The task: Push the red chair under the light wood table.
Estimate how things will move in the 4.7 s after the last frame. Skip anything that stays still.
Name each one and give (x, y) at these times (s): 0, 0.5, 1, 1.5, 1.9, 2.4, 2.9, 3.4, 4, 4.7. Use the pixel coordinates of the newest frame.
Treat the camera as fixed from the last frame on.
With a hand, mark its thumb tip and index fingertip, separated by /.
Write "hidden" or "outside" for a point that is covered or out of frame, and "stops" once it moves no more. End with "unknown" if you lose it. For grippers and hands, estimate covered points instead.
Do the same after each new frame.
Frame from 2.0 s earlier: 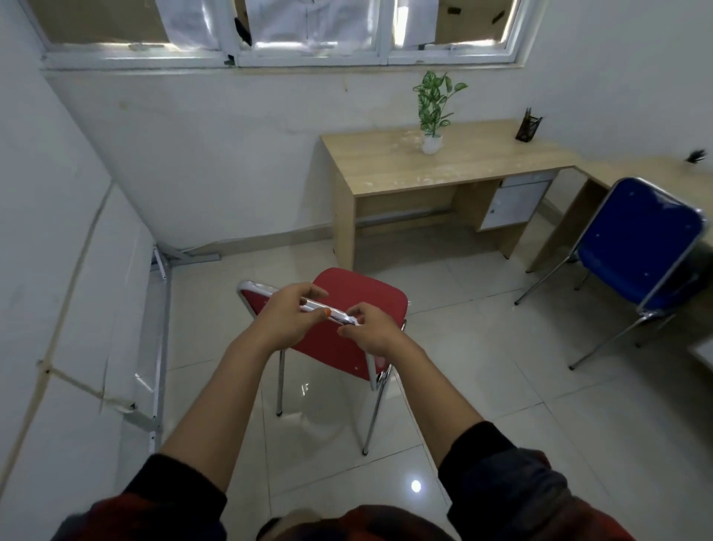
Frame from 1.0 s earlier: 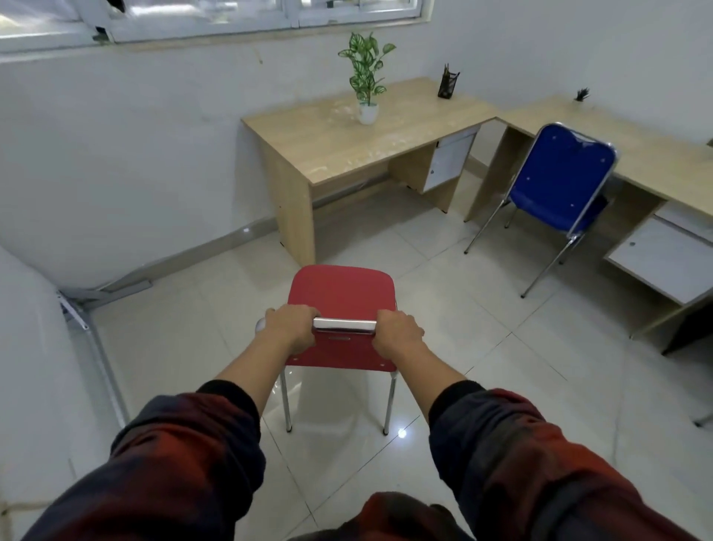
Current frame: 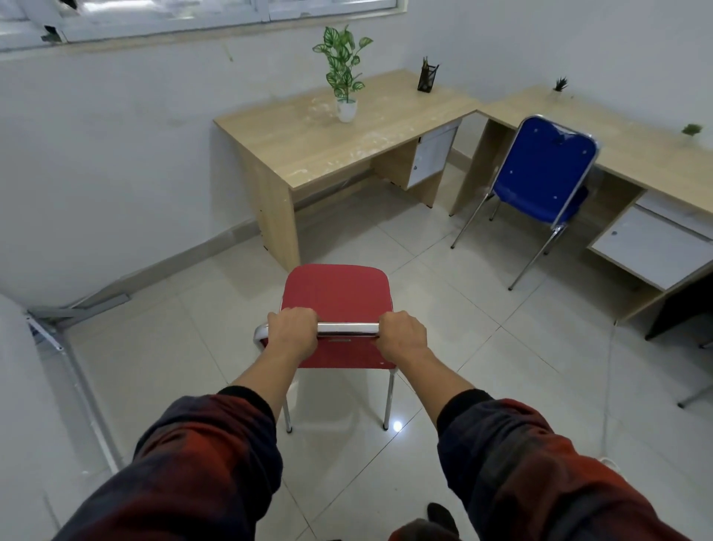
red chair: (338, 323) (343, 309) (362, 299) (390, 284) (388, 280) (419, 275) (439, 261) (450, 255) (447, 234) (453, 210)
left hand: (301, 333)/(312, 329) (307, 313)/(316, 313) (333, 307)/(343, 301) (373, 292)/(377, 291) (362, 286)/(365, 285) (429, 288)/(437, 277) (407, 263)/(408, 261) (432, 258)/(433, 256) (430, 238)/(439, 230) (452, 218)/(458, 211)
right hand: (382, 337)/(384, 331) (382, 325)/(378, 318) (407, 312)/(401, 306) (444, 290)/(438, 290) (425, 291)/(422, 286) (486, 281)/(477, 277) (464, 274)/(469, 267) (488, 262)/(488, 255) (488, 239)/(483, 237) (501, 213)/(496, 210)

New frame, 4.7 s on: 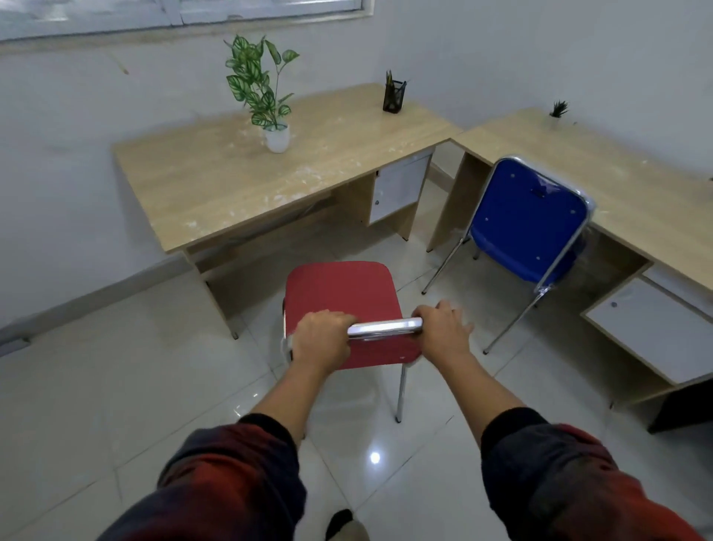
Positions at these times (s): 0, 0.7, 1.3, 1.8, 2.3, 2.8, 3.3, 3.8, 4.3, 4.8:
red chair: (346, 321) (377, 324) (394, 316) (368, 275) (340, 258) (350, 242) (369, 221) (368, 206) (349, 201) (327, 196)
left hand: (338, 339)/(353, 324) (358, 341)/(347, 334) (364, 341)/(366, 326) (357, 291)/(355, 290) (316, 275)/(317, 270) (332, 257)/(325, 257) (360, 235)/(349, 235) (353, 215)/(349, 209) (329, 210)/(329, 205) (307, 203)/(307, 199)
right hand: (419, 328)/(416, 320) (405, 337)/(409, 323) (423, 319)/(414, 312) (406, 275)/(400, 265) (373, 262)/(367, 257) (376, 245)/(372, 241) (395, 217)/(391, 214) (387, 200)/(383, 198) (367, 198)/(360, 193) (348, 192)/(340, 190)

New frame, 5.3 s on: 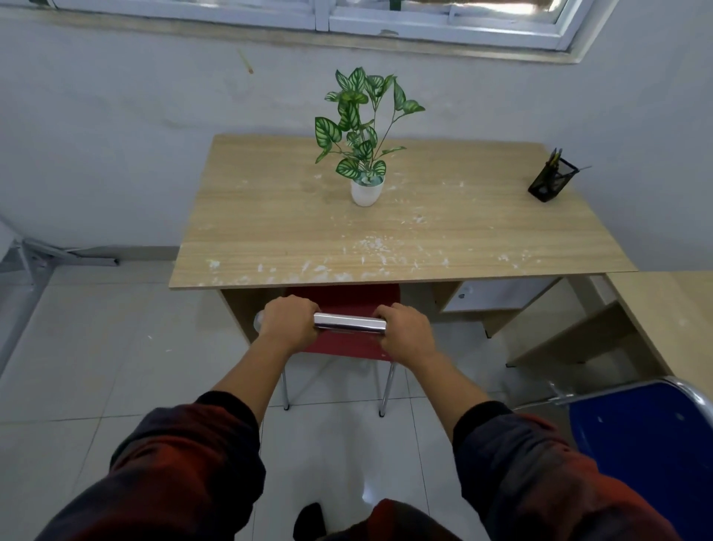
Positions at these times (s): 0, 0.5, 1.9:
red chair: (340, 320) (350, 307) (365, 316)
left hand: (319, 323)/(316, 318) (330, 311)/(331, 307) (346, 324)/(342, 319)
right hand: (375, 334)/(374, 318) (392, 314)/(382, 301) (400, 323)/(393, 310)

